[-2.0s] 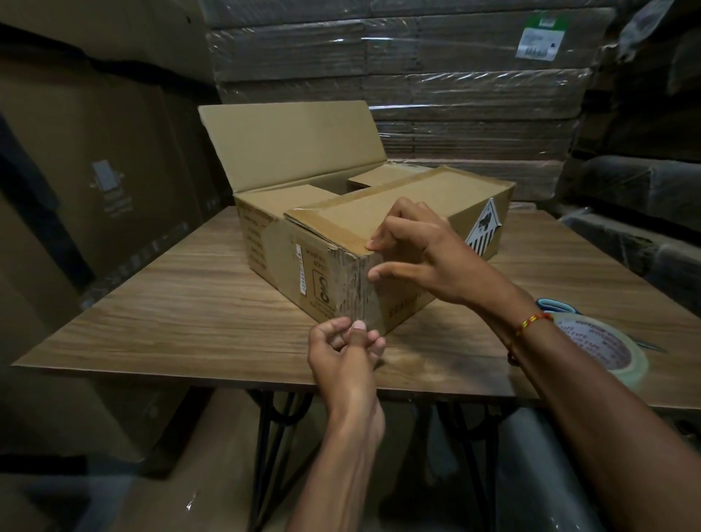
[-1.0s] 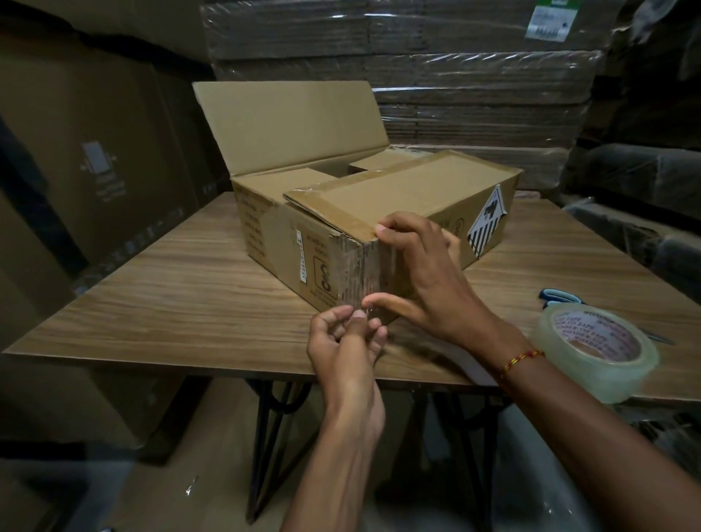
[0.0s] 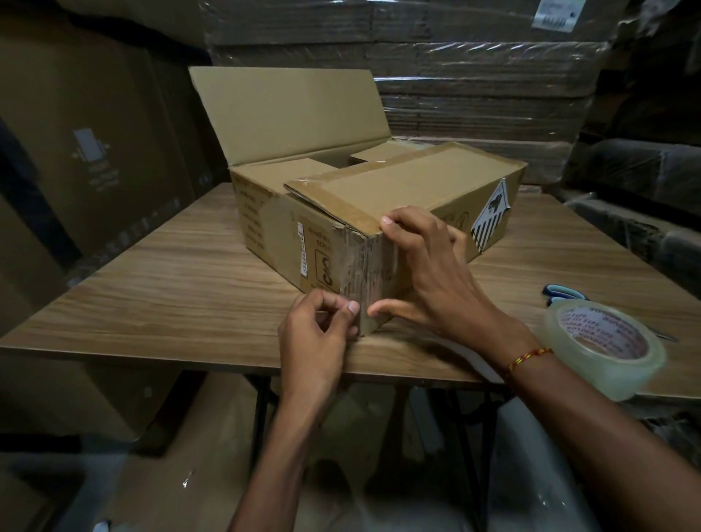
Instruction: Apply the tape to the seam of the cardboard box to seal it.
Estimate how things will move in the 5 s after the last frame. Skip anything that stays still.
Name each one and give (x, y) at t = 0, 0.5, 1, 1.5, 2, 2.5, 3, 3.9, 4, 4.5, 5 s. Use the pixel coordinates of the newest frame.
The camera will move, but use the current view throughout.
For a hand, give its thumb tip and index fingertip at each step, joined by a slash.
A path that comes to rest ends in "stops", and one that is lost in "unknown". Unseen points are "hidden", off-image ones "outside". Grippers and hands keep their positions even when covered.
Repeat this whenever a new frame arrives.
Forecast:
brown cardboard box: (359, 197) (358, 197) (358, 198) (358, 198) (356, 196) (355, 197) (354, 198) (344, 191) (343, 191) (338, 192) (333, 193)
left hand: (353, 304)/(354, 311) (353, 304)/(351, 312) (352, 305)/(351, 313) (353, 304)/(350, 314) (353, 305)/(351, 314) (353, 305)/(350, 314) (353, 305)/(351, 312) (350, 240)/(348, 239) (348, 238)/(349, 239) (346, 235)/(348, 230) (352, 302)/(347, 310)
right hand: (368, 309)/(385, 218) (367, 311)/(386, 219) (364, 296)/(382, 224) (366, 262)/(383, 234) (371, 258)/(380, 231) (373, 251)/(383, 231) (372, 248)/(377, 227) (370, 249)/(374, 228) (368, 244)/(376, 229) (363, 233)/(379, 234) (356, 228)/(381, 234)

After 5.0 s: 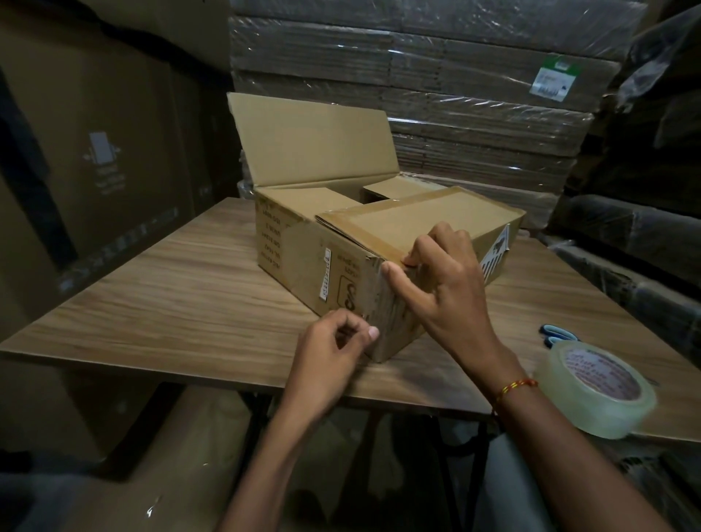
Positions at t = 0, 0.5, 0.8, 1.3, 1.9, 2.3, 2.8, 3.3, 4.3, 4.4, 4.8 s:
brown cardboard box: (368, 226) (367, 225) (367, 225) (369, 222) (376, 223) (386, 220) (368, 239) (367, 241) stops
left hand: (374, 329)/(370, 336) (375, 321)/(373, 332) (374, 324)/(370, 330) (371, 330)/(369, 338) (329, 320)/(333, 304) (363, 254)/(346, 194) (459, 294)/(403, 236) (473, 303)/(515, 293) (488, 301)/(518, 298) (501, 294)/(520, 301) (514, 301)/(512, 296)
right hand: (391, 261)/(411, 268) (385, 258)/(412, 269) (387, 256)/(411, 266) (422, 273)/(403, 256) (416, 283)/(399, 258) (416, 300)/(427, 251) (475, 327)/(511, 326) (484, 323)/(486, 325) (481, 320)/(482, 321) (481, 317)/(482, 318) (477, 319)/(477, 317)

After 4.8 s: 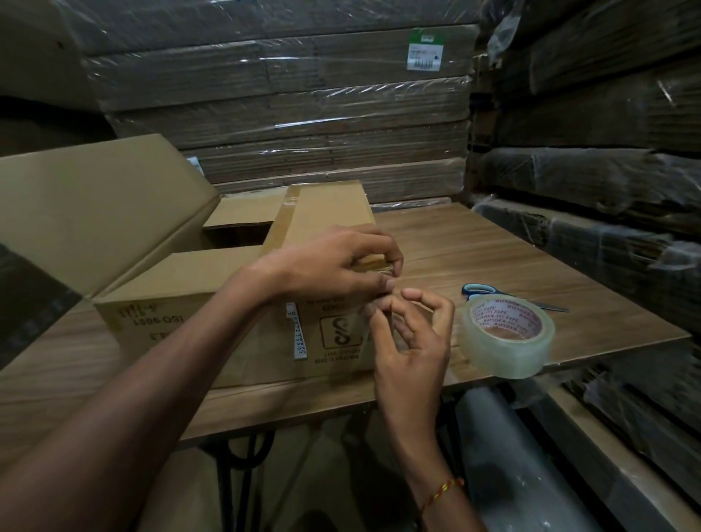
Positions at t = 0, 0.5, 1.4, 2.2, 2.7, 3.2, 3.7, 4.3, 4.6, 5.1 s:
brown cardboard box: (244, 267) (242, 270) (242, 270) (238, 268) (237, 267) (223, 267) (218, 270) (239, 255) (235, 237) (242, 206)
left hand: (397, 281)/(401, 274) (377, 283)/(402, 271) (386, 284)/(385, 275) (381, 328)/(393, 235) (371, 321)/(385, 230) (283, 299)/(304, 262) (297, 294)/(299, 268) (252, 272)/(272, 258) (256, 279)/(269, 262) (262, 305)/(264, 266)
right hand: (373, 307)/(372, 305) (387, 310)/(392, 317) (356, 321)/(385, 326) (353, 340)/(391, 334) (353, 349)/(391, 338) (334, 349)/(349, 288) (307, 313)/(296, 268) (273, 272)/(272, 255) (275, 298)/(272, 260) (269, 289)/(260, 257)

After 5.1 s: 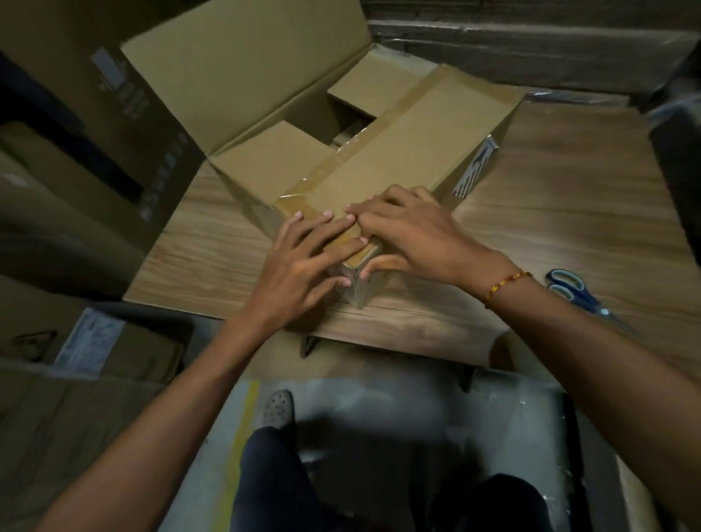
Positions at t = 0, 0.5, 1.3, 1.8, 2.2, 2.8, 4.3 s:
brown cardboard box: (348, 167) (343, 139) (378, 132) (374, 133) (371, 135) (368, 132) (405, 142)
left hand: (350, 273)/(358, 233) (351, 269)/(378, 217) (396, 267)/(446, 210) (395, 258)/(452, 206) (387, 253)/(451, 205) (387, 253)/(448, 200) (310, 199)/(312, 164)
right hand: (358, 272)/(356, 229) (414, 270)/(409, 254) (400, 293)/(438, 266) (410, 272)/(437, 293) (400, 278)/(424, 297) (416, 263)/(450, 256) (433, 211)/(447, 182)

